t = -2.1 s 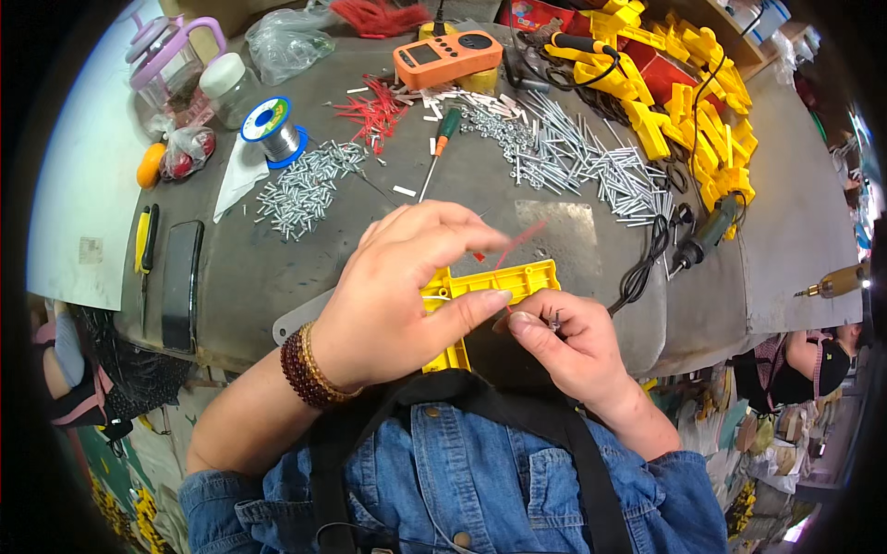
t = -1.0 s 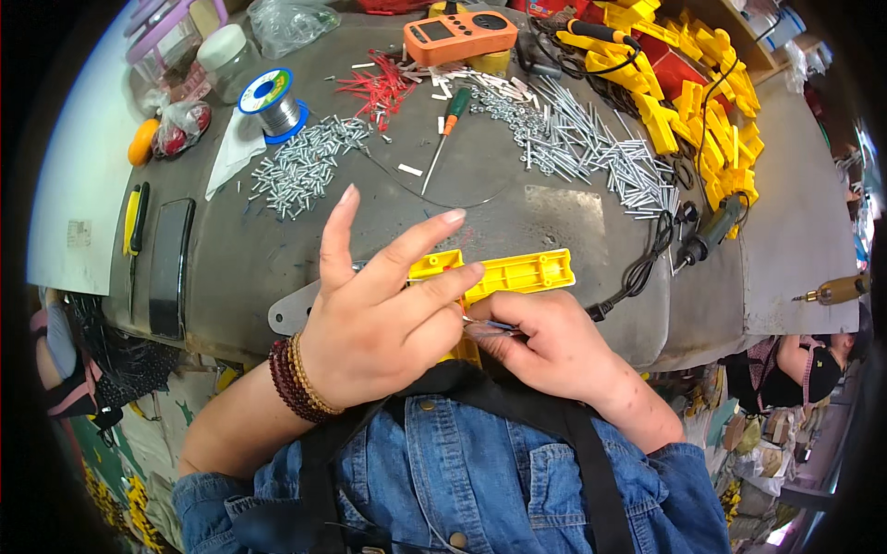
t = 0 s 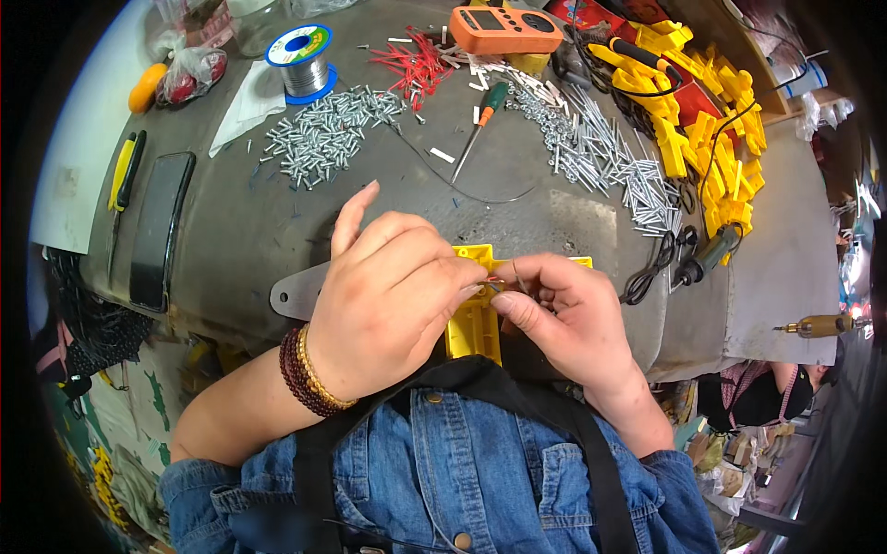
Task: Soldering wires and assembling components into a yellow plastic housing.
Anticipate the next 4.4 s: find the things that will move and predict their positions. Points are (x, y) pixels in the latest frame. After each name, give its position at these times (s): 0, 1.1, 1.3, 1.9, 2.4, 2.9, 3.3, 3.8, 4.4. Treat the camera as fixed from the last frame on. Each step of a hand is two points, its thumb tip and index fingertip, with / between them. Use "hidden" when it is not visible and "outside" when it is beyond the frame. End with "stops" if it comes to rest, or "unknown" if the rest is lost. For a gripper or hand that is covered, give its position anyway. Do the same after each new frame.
left hand: (453, 290)/(465, 275) (471, 316)/(475, 304) (504, 298)/(489, 293) (506, 300)/(499, 283) (472, 313)/(485, 303) (466, 317)/(466, 311) (459, 310)/(466, 314) (421, 284)/(431, 262) (497, 271)/(490, 267)
right hand: (494, 304)/(500, 278) (513, 293)/(512, 288) (546, 269)/(548, 277) (544, 270)/(543, 261) (520, 342)/(521, 325) (500, 333)/(500, 314) (493, 331)/(498, 323) (474, 300)/(482, 295) (538, 263)/(538, 254)

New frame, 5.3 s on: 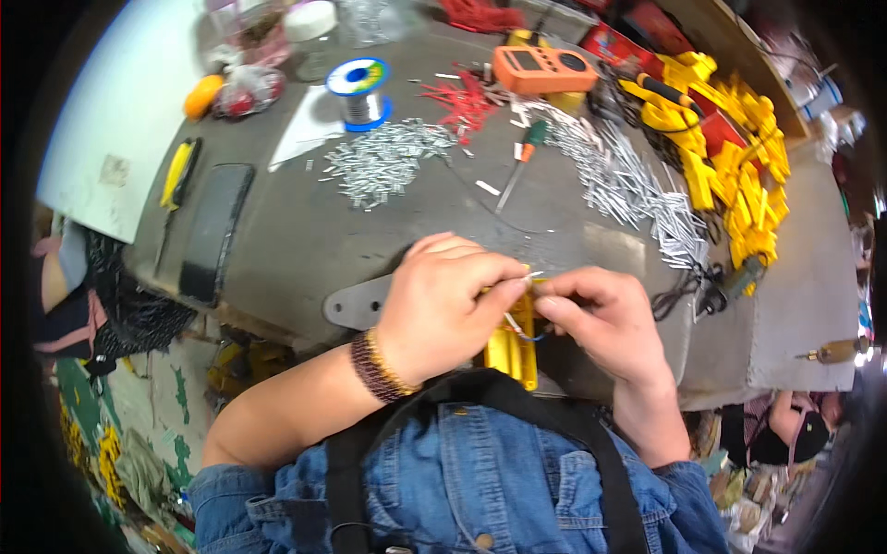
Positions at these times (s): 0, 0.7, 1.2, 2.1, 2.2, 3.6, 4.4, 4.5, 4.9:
black power cord: (671, 298) (673, 288) (673, 287) (666, 295) (668, 294) (622, 299) stops
black and yellow soldering iron: (660, 87) (660, 87) (660, 87) (660, 87) (660, 87) (660, 87) (623, 194) (618, 199) (613, 197)
strand of solder wire: (492, 215) (492, 215) (492, 215) (492, 215) (492, 215) (492, 215) (485, 272) stops
left hand: (516, 286)/(514, 280) (515, 296)/(537, 264) (515, 298)/(544, 255) (518, 321)/(527, 310) (519, 322)/(528, 312) (498, 258)/(508, 200) (445, 278)/(455, 269) (450, 275)/(458, 266) (453, 270)/(460, 262)
right hand: (542, 305)/(536, 293) (550, 304)/(545, 296) (554, 296)/(549, 295) (558, 330)/(562, 323) (558, 320)/(562, 313) (710, 143)/(708, 129) (679, 150)/(654, 152) (668, 152)/(644, 157) (665, 152)/(642, 158)

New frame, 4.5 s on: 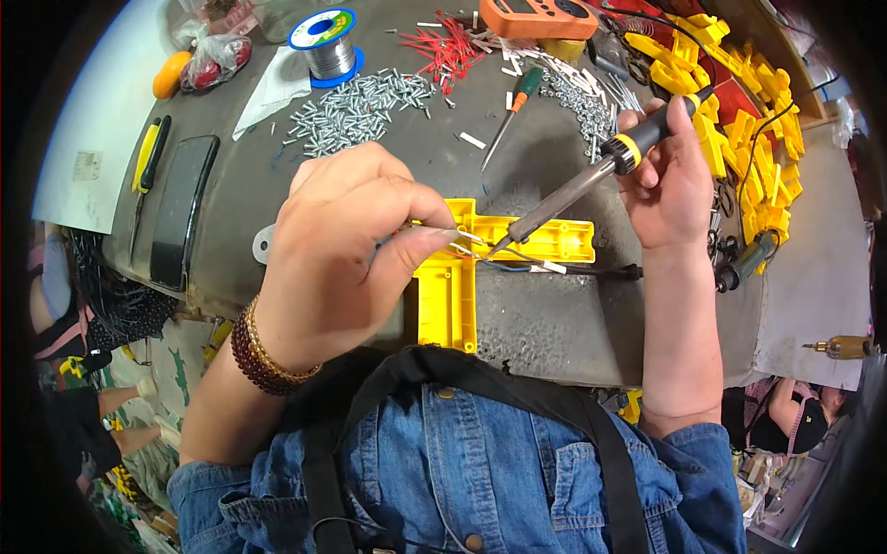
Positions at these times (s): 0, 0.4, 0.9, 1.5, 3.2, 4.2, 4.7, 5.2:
black power cord: (631, 271) (631, 271) (631, 271) (631, 271) (631, 271) (707, 268) (699, 246) (691, 241)
black and yellow soldering iron: (624, 152) (618, 150) (614, 152) (624, 166) hidden (661, 25) stops
strand of solder wire: (464, 234) (466, 236) (469, 242) (466, 255) hidden (253, 192) stops
left hand: (419, 240)/(426, 230) (423, 234)/(429, 224) (431, 243)/(434, 233) (426, 260)/(430, 247) unknown
right hand: (682, 104)/(654, 107) (678, 103)/(651, 109) (678, 102)/(651, 107) (710, 111)/(675, 111) unknown

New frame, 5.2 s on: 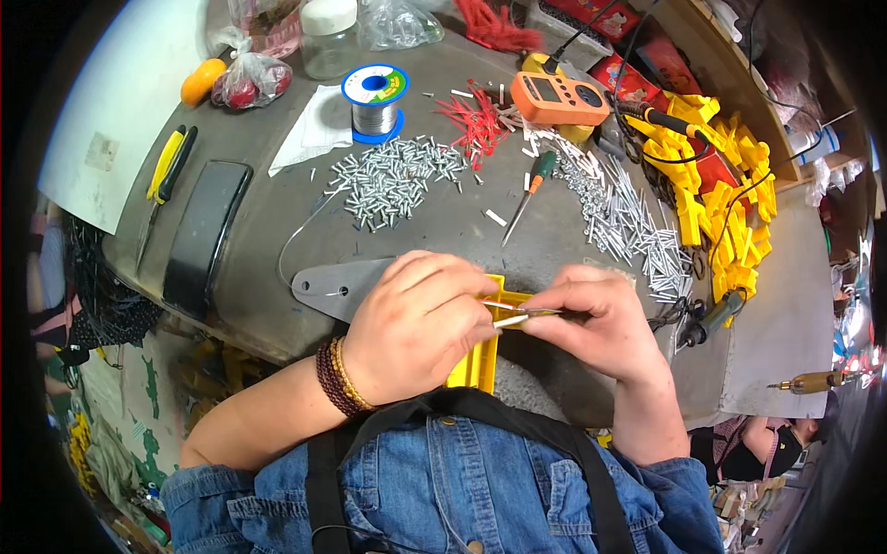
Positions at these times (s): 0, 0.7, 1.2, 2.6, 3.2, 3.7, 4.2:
yellow housing with metal heating plate: (488, 321) (484, 337) (484, 325) (477, 335) (475, 342) (495, 331) (516, 346)
black power cord: (668, 317) (670, 319) (674, 316) (663, 324) (663, 324) (663, 324) (681, 332)
green and orange screwdriver: (534, 184) (534, 184) (534, 184) (608, 327) (553, 330) (540, 241) (604, 164)
left hand: (485, 332)/(479, 317) (492, 327)/(486, 319) (459, 338)/(458, 332) (479, 315)/(483, 310) (477, 338)/(501, 278) (588, 179)/(568, 156) (521, 331)/(542, 289)
right hand: (535, 334)/(534, 311) (540, 326)/(552, 315) (546, 296)/(548, 282) (669, 276)/(612, 309) (606, 299)/(530, 357) (609, 181)/(512, 181) (601, 344)/(612, 320)

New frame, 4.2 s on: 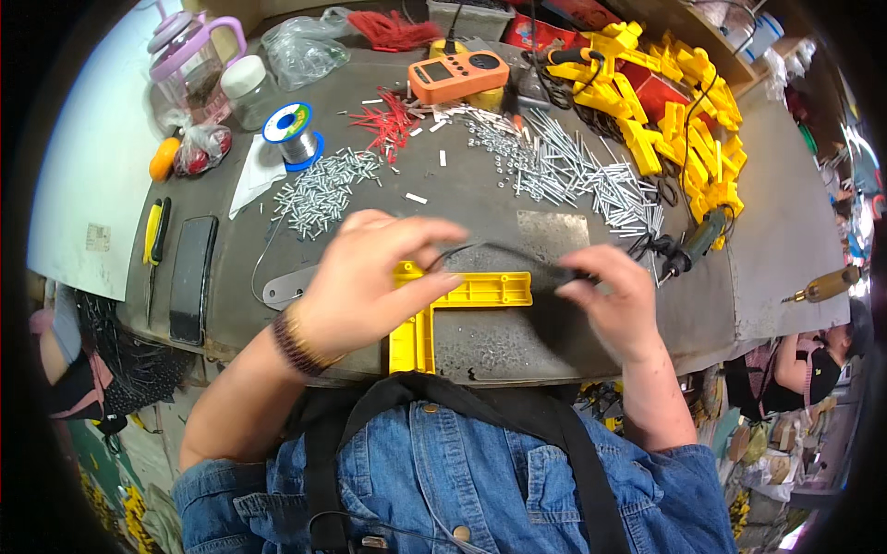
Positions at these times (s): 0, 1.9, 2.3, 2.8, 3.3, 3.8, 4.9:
yellow housing with metal heating plate: (412, 298) (415, 295) (416, 297) (421, 299) (414, 303) (392, 310) (388, 297)
black power cord: (631, 255) (564, 275) (535, 277) (635, 251) (624, 266) (576, 273) (576, 273)
yellow plastic housing cover: hidden (649, 284) (610, 276) (569, 228) (577, 290) (428, 303) (427, 301)
left hand: (447, 290)/(456, 246) (424, 315)/(420, 291) (423, 309)/(419, 289) (425, 307)/(431, 290) (416, 308)/(429, 277) (425, 293)/(410, 255) (398, 255)/(395, 232)
right hand: (557, 289)/(561, 262) (609, 291)/(571, 286) (548, 264)/(555, 225) (543, 272)/(546, 238) (513, 293)/(521, 236) (476, 284)/(474, 258) (466, 146)/(471, 139)

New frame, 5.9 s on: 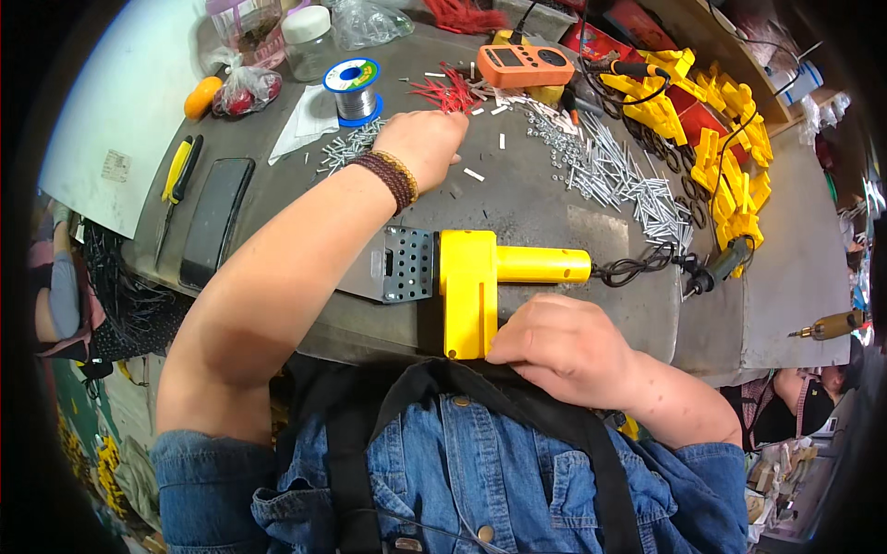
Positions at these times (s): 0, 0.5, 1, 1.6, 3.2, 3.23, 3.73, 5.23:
yellow housing with metal heating plate: (441, 266) (441, 266) (441, 266) (441, 266) (473, 288) (480, 290) (461, 284) (469, 273)
yellow plastic housing cover: (477, 277) (477, 277) (477, 277) (477, 277) (498, 290) (504, 291) (484, 293) (497, 296)
dark corded electric screwdriver: (722, 265) (722, 265) (722, 265) (722, 265) (722, 265) (731, 265) (766, 264) (755, 229)
left hand: (450, 155)/(445, 145) (444, 364)/(446, 346) (441, 362)/(440, 348) (391, 187)/(390, 167) (525, 296)/(546, 252) (529, 296)/(551, 251) (527, 295)/(543, 250) (543, 297)/(533, 271)
right hand: (513, 369)/(501, 357) (539, 261)/(533, 246) (425, 152)/(436, 135) (509, 171)/(513, 165) (692, 233)/(701, 227) (710, 243)/(725, 240) (738, 277)/(743, 234) (699, 314)/(689, 214)

